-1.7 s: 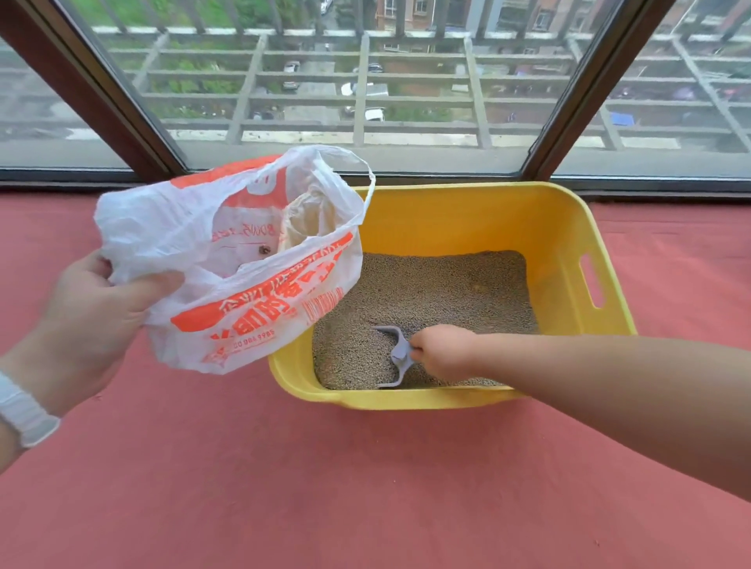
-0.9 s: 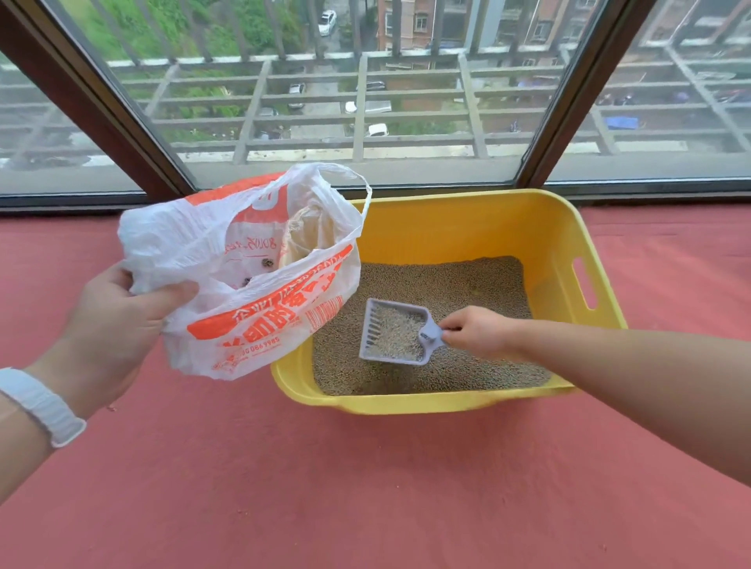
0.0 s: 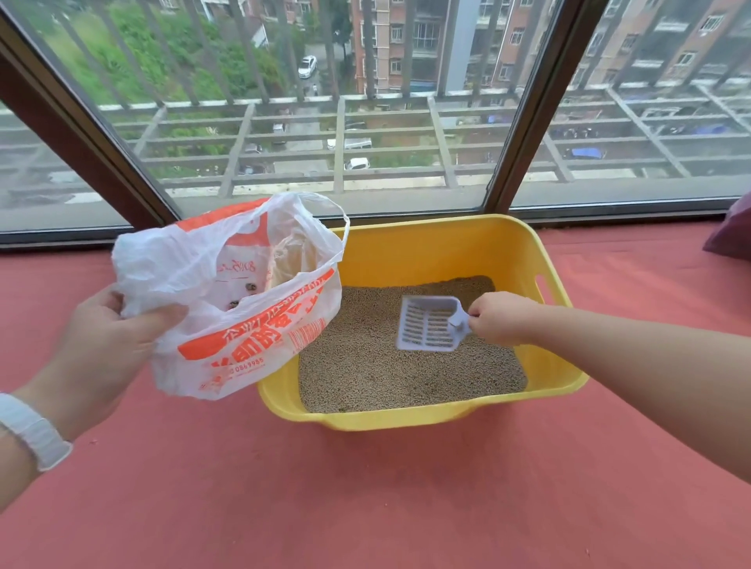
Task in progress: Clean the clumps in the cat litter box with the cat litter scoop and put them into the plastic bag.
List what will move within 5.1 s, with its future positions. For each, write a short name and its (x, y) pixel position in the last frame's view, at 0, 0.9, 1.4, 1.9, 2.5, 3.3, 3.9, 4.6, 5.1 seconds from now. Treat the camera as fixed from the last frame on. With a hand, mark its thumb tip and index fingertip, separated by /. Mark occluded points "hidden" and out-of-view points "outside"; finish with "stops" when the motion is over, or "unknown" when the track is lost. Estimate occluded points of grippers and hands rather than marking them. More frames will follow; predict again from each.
white plastic bag with orange print: (235, 296) (225, 295) (228, 296) (232, 296) (236, 295) (229, 297) (211, 312) (224, 305) (242, 305)
lavender slotted litter scoop: (440, 325) (355, 332) (362, 363) (395, 354) (426, 314) (402, 263) (243, 266) (343, 212) (426, 340)
left hand: (183, 308)/(175, 289) (164, 314)/(160, 292) (168, 313)/(165, 290) (175, 305)/(172, 282) (182, 301)/(178, 284) (169, 308)/(165, 289) (164, 322)/(151, 301) (170, 315)/(153, 293) (189, 307)/(185, 285)
right hand: (478, 319)/(482, 335) (386, 319)/(390, 331) (383, 356)/(400, 369) (425, 351)/(418, 363) (454, 314)/(440, 321) (442, 258)/(445, 276) (301, 240)/(299, 240) (393, 215)/(406, 234) (451, 352)/(461, 360)

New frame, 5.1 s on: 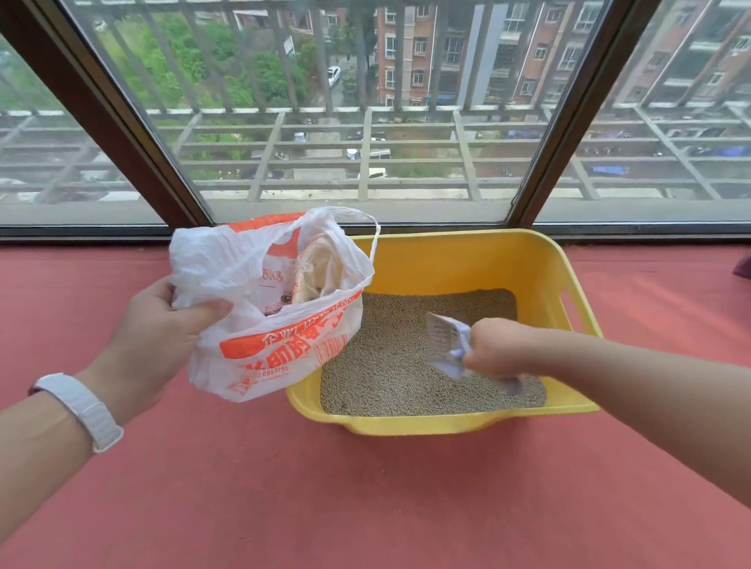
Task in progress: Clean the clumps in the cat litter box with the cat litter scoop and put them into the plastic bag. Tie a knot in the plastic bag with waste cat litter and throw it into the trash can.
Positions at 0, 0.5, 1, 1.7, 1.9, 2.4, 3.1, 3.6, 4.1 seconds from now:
white plastic bag with orange print: (276, 305) (273, 305) (265, 304) (252, 295) (238, 269) hidden hidden hidden hidden
lavender slotted litter scoop: (454, 350) (429, 372) (433, 359) stops
left hand: (227, 305)/(224, 283) (223, 306)/(218, 285) (210, 308)/(206, 287) (145, 277)/(140, 281) (125, 272)/(117, 280) unknown
right hand: (473, 363)/(483, 371) (457, 413)/(454, 405) (414, 319)/(429, 333) (363, 244)/(358, 242) (357, 208)/(348, 207) unknown

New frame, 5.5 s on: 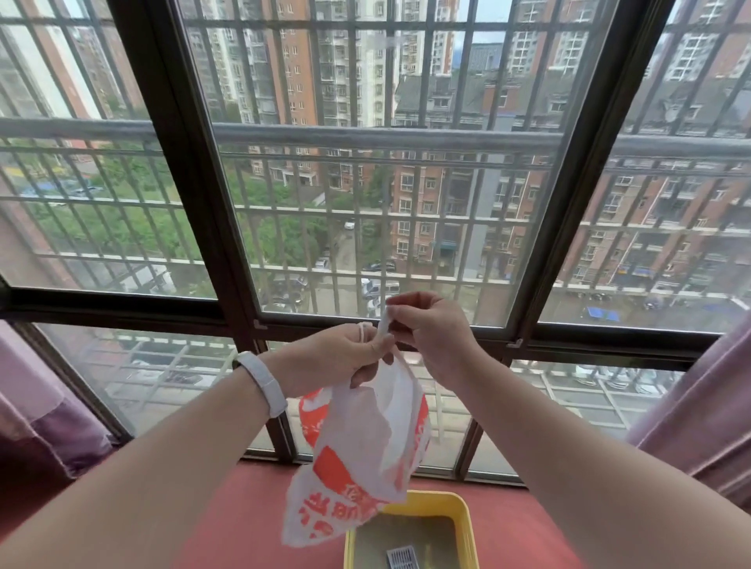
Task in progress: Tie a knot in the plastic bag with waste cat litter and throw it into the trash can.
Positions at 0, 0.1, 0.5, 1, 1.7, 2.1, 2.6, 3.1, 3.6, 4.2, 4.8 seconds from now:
white plastic bag with orange print: (361, 446) (344, 448) (324, 453) (291, 484) (281, 493) (286, 481) (306, 472) (301, 459) (303, 476) (334, 429) (324, 394)
left hand: (398, 337)/(388, 362) (394, 354)/(382, 374) (347, 365)/(327, 396) (327, 369)/(297, 370) (300, 377)/(269, 385) (296, 383)/(280, 392) (328, 376)/(301, 401) (331, 346)/(323, 349) (328, 343)/(322, 362) (323, 332)/(342, 343) (251, 308)/(264, 314)
right hand: (389, 313)/(388, 306) (377, 306)/(374, 299) (343, 344)/(347, 330) (323, 343)/(318, 326) (298, 349)/(288, 318) (300, 359)/(273, 339) (326, 349)/(315, 353) (329, 376)/(326, 387) (331, 371)/(332, 391) (354, 315)/(354, 358) (412, 302)/(404, 308)

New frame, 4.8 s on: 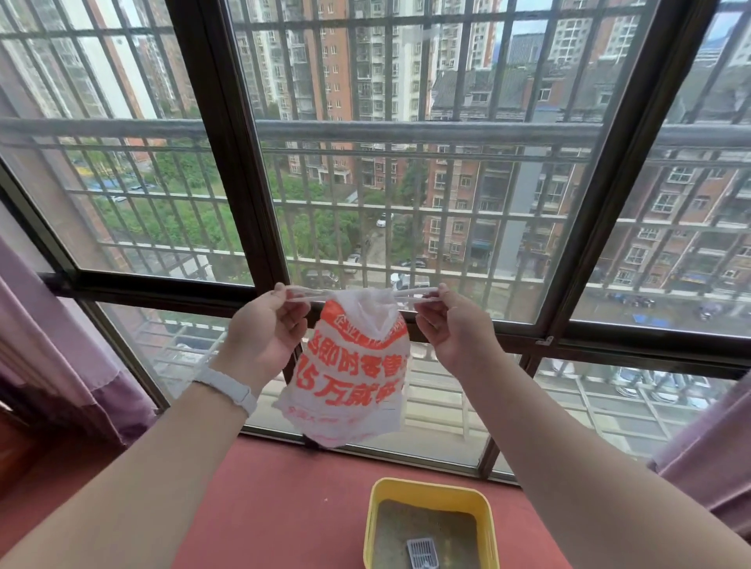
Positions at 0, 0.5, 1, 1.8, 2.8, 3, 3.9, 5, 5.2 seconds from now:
white plastic bag with orange print: (350, 370) (361, 371) (338, 392) (283, 420) (225, 435) (227, 426) outside hidden hidden
left hand: (285, 287)/(297, 292) (243, 337)/(236, 339) (282, 293)/(296, 301) (291, 301)/(297, 311) (181, 307)/(190, 307) (180, 294)/(192, 298) outside unknown
right hand: (437, 287)/(428, 293) (472, 331)/(482, 331) (427, 317)/(419, 320) (288, 393)/(303, 331) (233, 384)/(230, 377) (214, 387)/(223, 381) outside unknown

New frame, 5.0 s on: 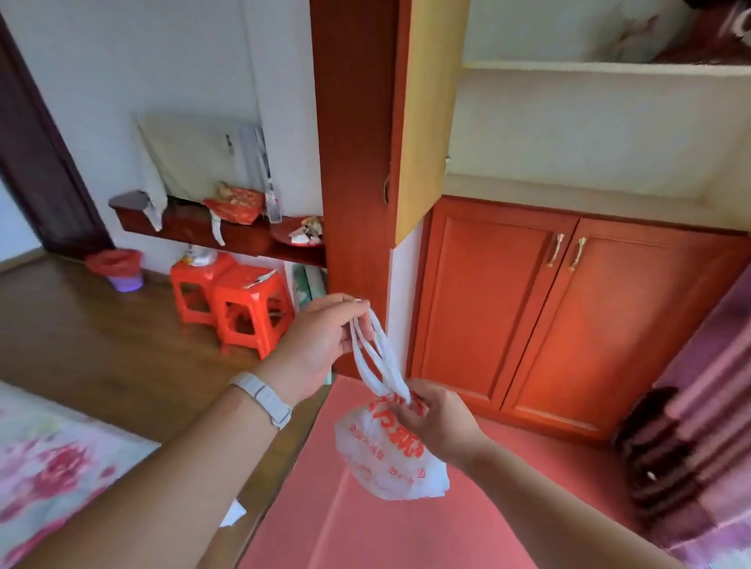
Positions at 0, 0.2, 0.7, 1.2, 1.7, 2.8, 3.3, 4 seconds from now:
white plastic bag with orange print: (385, 446) (352, 399) (271, 351) (230, 302) (215, 279) (104, 249) (64, 245) (44, 229)
left hand: (365, 305)/(367, 324) (327, 263)/(331, 272) (219, 212)/(227, 216) (158, 168)/(162, 173) (153, 162)/(158, 167) (26, 141)/(34, 142) outside outside
right hand: (391, 404)/(391, 407) (358, 340)/(356, 340) (263, 274)/(262, 272) (197, 225)/(200, 228) (187, 208)/(192, 212) (71, 181)/(76, 186) (26, 177)/(30, 181) (16, 166)/(16, 167)

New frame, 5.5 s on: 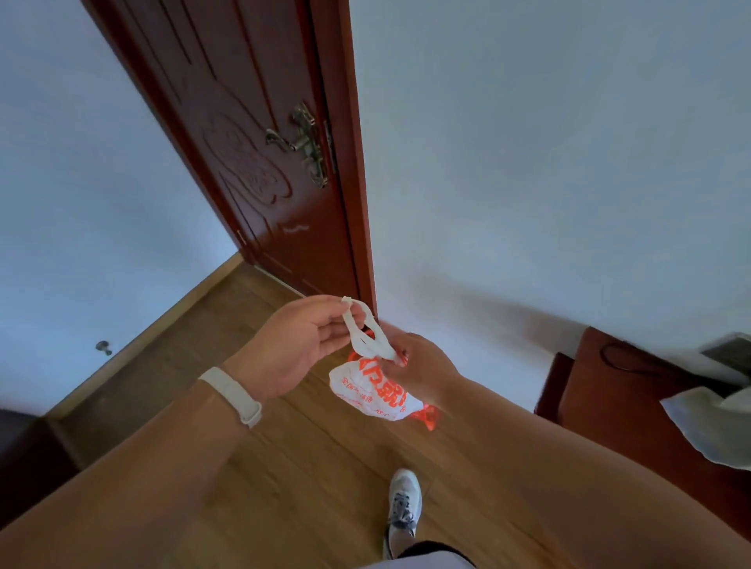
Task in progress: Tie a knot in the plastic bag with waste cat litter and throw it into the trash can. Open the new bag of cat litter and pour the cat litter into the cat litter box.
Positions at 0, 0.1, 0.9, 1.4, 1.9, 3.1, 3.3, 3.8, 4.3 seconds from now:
white plastic bag with orange print: (370, 387) (373, 377) (402, 363) (402, 363) (402, 363) hidden hidden hidden hidden
left hand: (344, 305)/(362, 309) (357, 285)/(374, 289) (423, 307)/(418, 316) (409, 283)/(413, 282) (441, 237)/(451, 230) unknown
right hand: (377, 361)/(373, 337) (387, 343)/(382, 321) (461, 331)/(461, 329) (435, 290)/(443, 294) (482, 272)/(505, 268) unknown

